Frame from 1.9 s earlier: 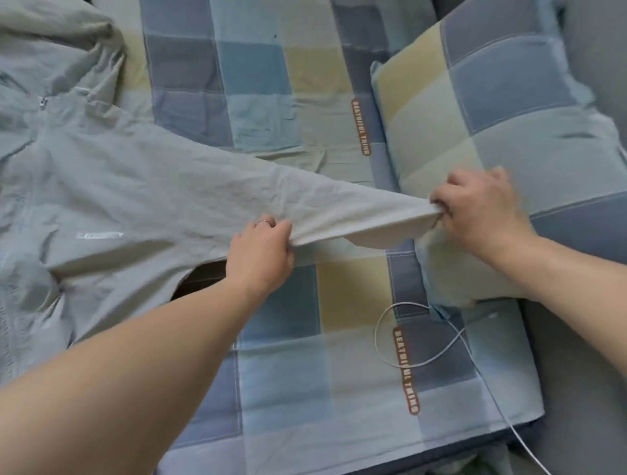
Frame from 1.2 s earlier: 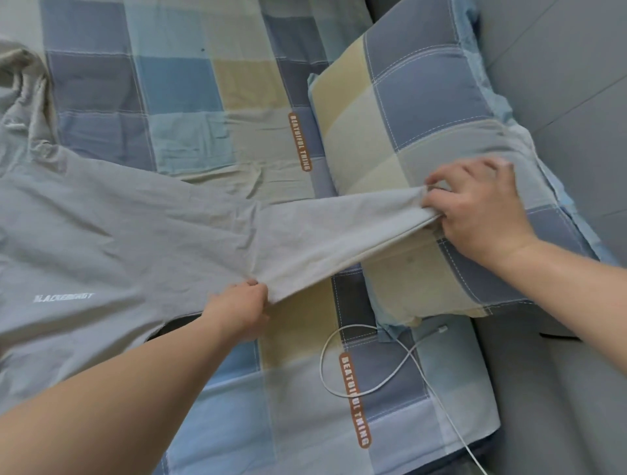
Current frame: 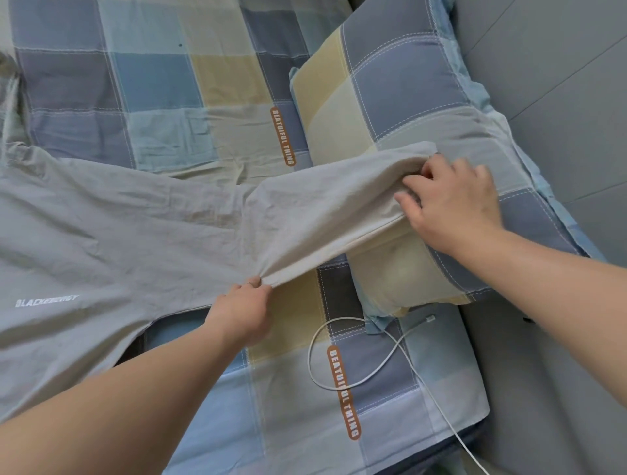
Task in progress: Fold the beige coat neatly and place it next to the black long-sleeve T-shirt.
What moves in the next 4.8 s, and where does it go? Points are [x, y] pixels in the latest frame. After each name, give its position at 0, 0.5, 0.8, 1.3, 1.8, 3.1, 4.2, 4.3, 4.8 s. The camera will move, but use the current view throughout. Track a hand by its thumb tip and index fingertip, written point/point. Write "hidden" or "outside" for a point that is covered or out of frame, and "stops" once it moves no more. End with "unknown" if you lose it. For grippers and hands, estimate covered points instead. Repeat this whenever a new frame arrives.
beige hooded coat: [44, 269] [13, 283] outside outside outside [37, 307] [52, 328] [71, 325] [14, 356]
left hand: [259, 308]/[262, 304] [252, 309]/[259, 300] [196, 328]/[207, 311] outside outside outside outside outside outside
right hand: [403, 190]/[412, 186] [370, 224]/[360, 192] [342, 246]/[328, 216] outside/[108, 451] outside [220, 472]/outside outside outside outside

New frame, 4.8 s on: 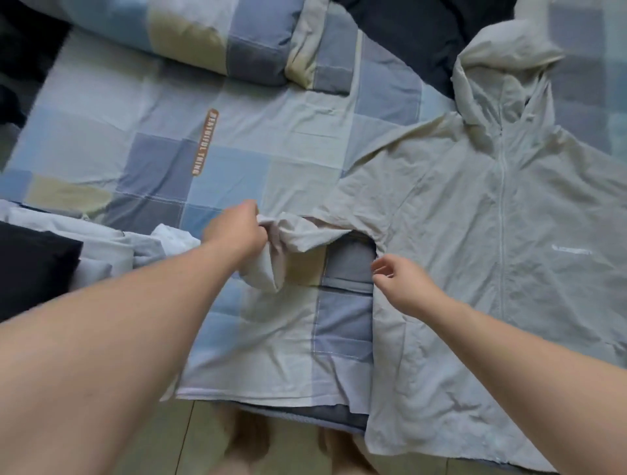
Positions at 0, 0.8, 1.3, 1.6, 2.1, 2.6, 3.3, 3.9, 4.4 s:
beige hooded coat: [503, 269] [411, 191] [399, 190] [418, 197] [474, 254] [472, 247] [453, 260] [453, 260] [450, 215]
left hand: [255, 225]/[253, 220] [123, 108]/[115, 115] [162, 156]/[172, 137] [157, 178]/[169, 147] [288, 193]/[293, 168] [391, 365]/[369, 354] [496, 275]/[474, 237] [508, 137]/[478, 115] [479, 35]/[452, 63]
right hand: [378, 275]/[371, 270] [220, 181]/[223, 162] [217, 169]/[243, 150] [190, 177]/[202, 152] [367, 249]/[387, 225] [459, 386]/[464, 351] [580, 306]/[582, 264] [620, 166]/outside [531, 79]/[542, 71]

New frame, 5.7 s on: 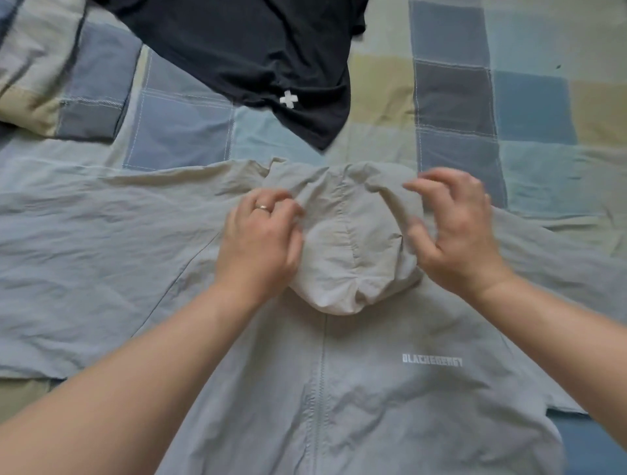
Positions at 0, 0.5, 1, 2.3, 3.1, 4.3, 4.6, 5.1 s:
beige hooded coat: [323, 357] [320, 380] [324, 374] [484, 289] [372, 462] outside outside [81, 324]
left hand: [298, 228]/[298, 215] [336, 285]/[321, 218] [342, 321]/[339, 251] outside [619, 414]/[605, 397] outside outside outside
right hand: [410, 218]/[408, 186] [346, 287]/[365, 232] [356, 321]/[370, 263] outside outside outside outside outside/[11, 283]

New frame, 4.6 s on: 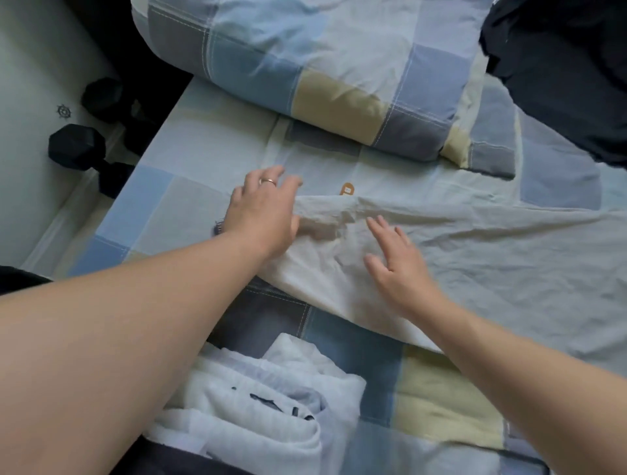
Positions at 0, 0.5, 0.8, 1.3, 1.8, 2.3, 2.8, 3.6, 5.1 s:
beige hooded coat: [529, 284] [625, 330] outside outside outside outside outside outside outside
left hand: [298, 210]/[298, 174] [412, 303]/[415, 262] [592, 416]/[560, 392] outside outside outside outside outside outside
right hand: [366, 254]/[367, 217] [498, 319]/[493, 282] outside outside outside outside outside outside outside

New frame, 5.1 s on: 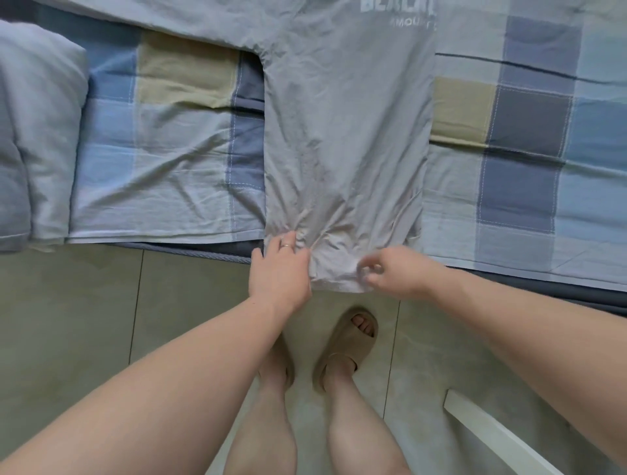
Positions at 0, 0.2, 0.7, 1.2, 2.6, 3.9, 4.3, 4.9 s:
beige hooded coat: [345, 103] [346, 92] [348, 96] [335, 35] outside [348, 82] [335, 83] [336, 91]
left hand: [303, 269]/[303, 249] [323, 195]/[322, 175] [346, 130]/[340, 102] [313, 25]/outside outside outside [327, 9]/outside [324, 17]/outside
right hand: [366, 274]/[356, 260] [381, 186]/[376, 164] [363, 104]/[370, 73] [354, 17]/outside outside outside [342, 11]/outside [335, 24]/outside

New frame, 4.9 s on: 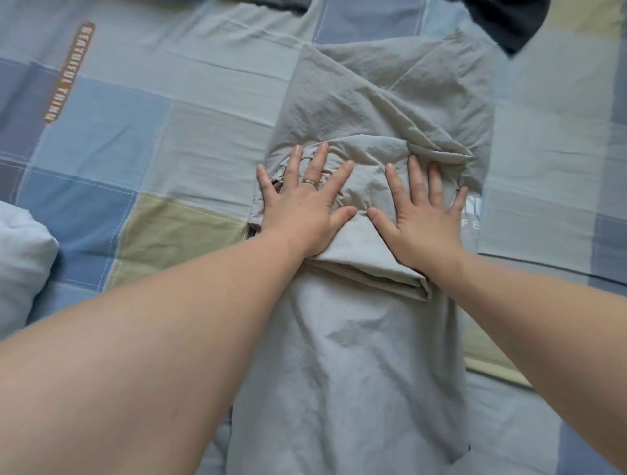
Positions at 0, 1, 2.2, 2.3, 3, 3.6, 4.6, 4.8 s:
beige hooded coat: [362, 284] [360, 378] hidden hidden [355, 377] [359, 343] [355, 413] [355, 408]
left hand: [358, 203]/[350, 158] outside unknown
right hand: [371, 207]/[390, 167] outside unknown

